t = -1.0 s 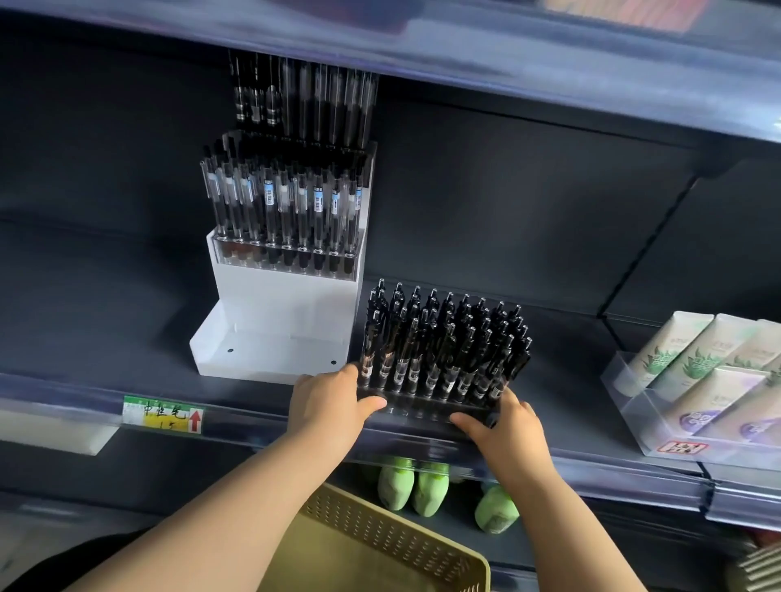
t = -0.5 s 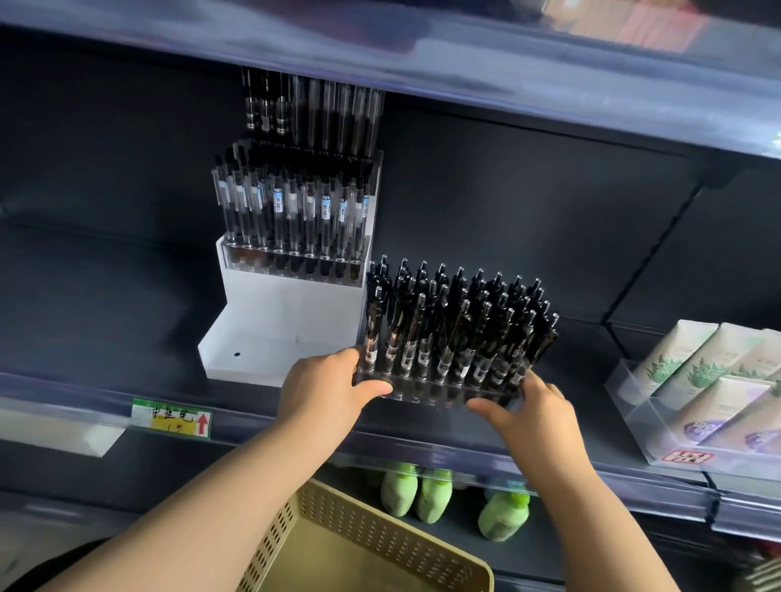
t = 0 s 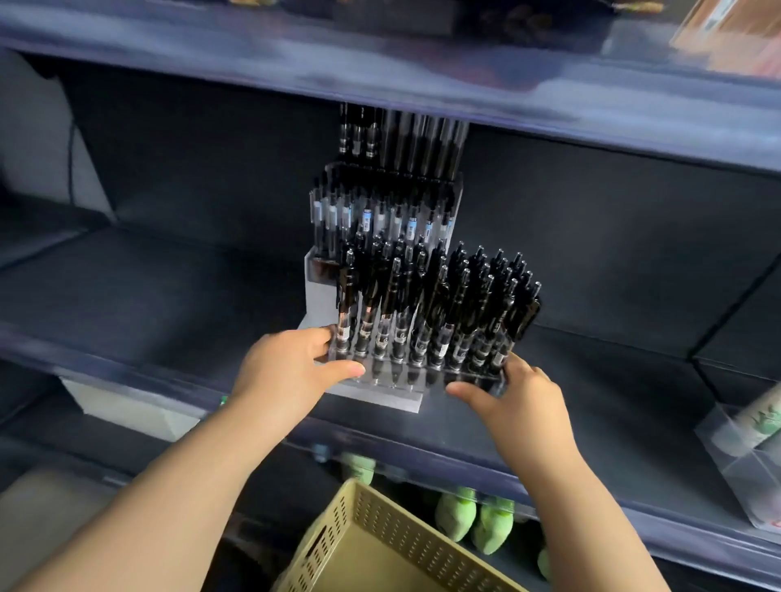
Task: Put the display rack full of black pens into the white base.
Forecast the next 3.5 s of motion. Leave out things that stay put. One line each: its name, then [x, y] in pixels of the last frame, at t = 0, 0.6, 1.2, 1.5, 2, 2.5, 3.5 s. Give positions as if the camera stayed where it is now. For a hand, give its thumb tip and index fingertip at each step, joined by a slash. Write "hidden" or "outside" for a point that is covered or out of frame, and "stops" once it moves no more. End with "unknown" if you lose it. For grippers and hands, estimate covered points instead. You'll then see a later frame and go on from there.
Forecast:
clear rack of black pens: [430, 317] [371, 312] [377, 325] [378, 329] [377, 330] [370, 327] [369, 330]
left hand: [363, 357]/[342, 343] [314, 350]/[310, 330] [316, 356]/[300, 329] [317, 359]/[310, 345] [319, 355]/[296, 342] [314, 356]/[278, 352] [308, 333]/[285, 266]
right hand: [447, 378]/[494, 353] [389, 364]/[443, 330] [396, 366]/[437, 349] [399, 372]/[440, 345] [400, 375]/[431, 372] [399, 368]/[428, 357] [396, 401]/[439, 348]

